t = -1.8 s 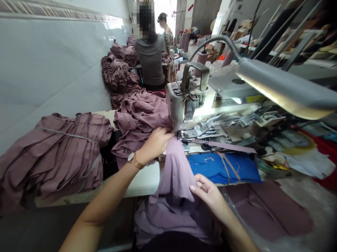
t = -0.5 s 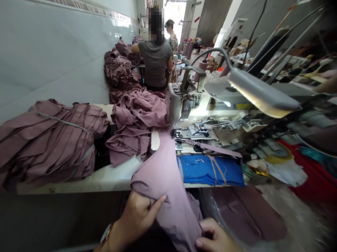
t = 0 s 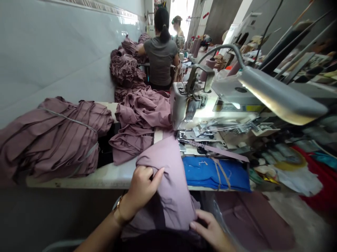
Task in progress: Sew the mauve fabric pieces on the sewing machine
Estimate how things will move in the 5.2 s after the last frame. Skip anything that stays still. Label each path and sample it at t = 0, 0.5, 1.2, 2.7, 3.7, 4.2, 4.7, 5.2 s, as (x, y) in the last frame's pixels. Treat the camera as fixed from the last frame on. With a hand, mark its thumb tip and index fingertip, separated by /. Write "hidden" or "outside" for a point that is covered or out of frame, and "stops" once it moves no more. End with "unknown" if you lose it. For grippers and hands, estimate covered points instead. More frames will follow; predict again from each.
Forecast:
mauve fabric garment piece: (170, 178) (167, 167) (163, 155) (165, 157) (156, 116) (145, 160) (169, 182) (168, 168)
left hand: (160, 168)/(149, 184) (163, 135)/(156, 142) (164, 149)/(158, 157) (162, 130)/(161, 114) (155, 89)/(160, 80) (117, 172)/(121, 156) (171, 156)/(185, 152) (168, 144)/(178, 140)
right hand: (189, 222)/(185, 215) (182, 195)/(180, 198) (170, 167)/(169, 163) (188, 182)/(184, 181) (178, 153)/(175, 142) (164, 164)/(158, 158) (178, 182)/(171, 175) (178, 171)/(172, 165)

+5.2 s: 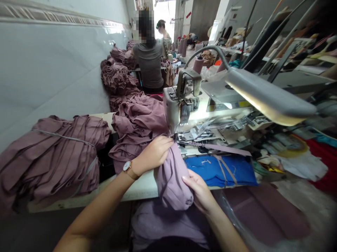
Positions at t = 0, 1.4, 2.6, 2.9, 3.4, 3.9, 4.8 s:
mauve fabric garment piece: (172, 174) (170, 179) (167, 162) (163, 151) (156, 136) (163, 149) (154, 137)
left hand: (168, 149)/(178, 143) (173, 188)/(173, 198) (160, 135)/(157, 117) (159, 120)/(162, 107) (166, 168)/(162, 160) (161, 154)/(158, 158) (171, 160)/(176, 153)
right hand: (183, 175)/(176, 169) (200, 244)/(190, 234) (189, 188)/(186, 181) (183, 170)/(181, 163) (171, 177)/(169, 175) (191, 180)/(188, 190) (183, 159)/(177, 153)

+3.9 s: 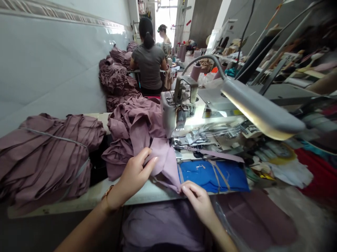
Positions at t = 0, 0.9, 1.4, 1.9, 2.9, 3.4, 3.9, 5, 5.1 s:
mauve fabric garment piece: (158, 153) (150, 140) (147, 127) (144, 126) (139, 129) stops
mauve fabric garment piece: hidden hidden hidden (163, 227) (166, 193) (160, 193) (163, 186) (167, 192) (168, 194)
left hand: (156, 158)/(153, 162) (166, 164)/(171, 157) (163, 144)/(166, 139) (151, 141)/(150, 130) (172, 167)/(174, 168) (160, 158)/(167, 157) (167, 162)/(176, 156) stops
right hand: (185, 186)/(182, 196) (178, 164)/(173, 157) (177, 163)/(174, 155) (171, 202)/(167, 195) (175, 190)/(175, 183) (169, 178)/(169, 169) (172, 170)/(175, 156) (170, 175)/(171, 154) (172, 179)/(173, 158)

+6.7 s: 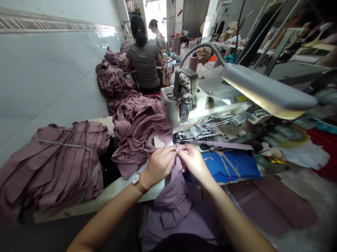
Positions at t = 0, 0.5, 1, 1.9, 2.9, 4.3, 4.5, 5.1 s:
mauve fabric garment piece: (174, 189) (174, 189) (185, 191) (183, 183) (171, 171) (162, 158) (168, 169) (179, 183)
left hand: (174, 157)/(180, 153) (175, 159)/(185, 152) (171, 155)/(181, 149) (183, 198)/(175, 215) (161, 161)/(166, 157) (166, 177)/(164, 169) (174, 206)/(166, 204) (177, 184)/(175, 179)
right hand: (176, 148)/(178, 151) (187, 150)/(185, 151) (188, 183)/(187, 187) (205, 204)/(210, 212) (197, 209)/(196, 209) (179, 173)/(173, 169) (181, 169)/(178, 169) (207, 218)/(206, 226)

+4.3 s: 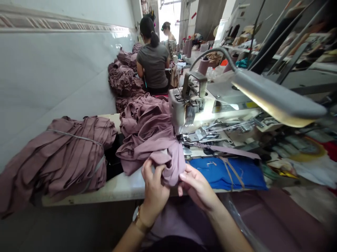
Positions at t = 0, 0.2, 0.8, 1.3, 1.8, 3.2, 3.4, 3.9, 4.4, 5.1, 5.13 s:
mauve fabric garment piece: (164, 157) (169, 169) (179, 184) (181, 183) (175, 165) (154, 167) (166, 162) (179, 174) (176, 171) (180, 186) (180, 186)
left hand: (166, 177)/(165, 169) (173, 206)/(165, 203) (177, 184)/(176, 179) (173, 167)/(182, 162) (165, 146)/(170, 142) (135, 175)/(127, 160) (162, 166)/(173, 159) (172, 154)/(182, 148) (169, 153)/(170, 157) (177, 184)/(191, 194) (178, 184)/(195, 196)
right hand: (180, 174)/(174, 169) (183, 171)/(179, 170) (205, 223)/(203, 232) (210, 200)/(205, 193) (196, 183)/(192, 182) (165, 176)/(161, 169) (167, 181)/(164, 174) (192, 180)/(192, 183) (190, 179)/(193, 185) (192, 207)/(185, 199) (192, 208)/(185, 198)

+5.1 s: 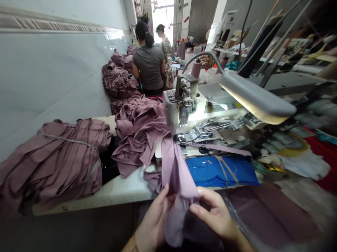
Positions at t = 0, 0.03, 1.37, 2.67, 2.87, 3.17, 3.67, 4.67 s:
mauve fabric garment piece: (176, 185) (177, 186) (172, 178) (167, 156) (165, 151) (162, 144) (168, 157) (159, 139)
left hand: (174, 184)/(187, 192) (175, 184)/(192, 195) (163, 186)/(165, 186) unknown

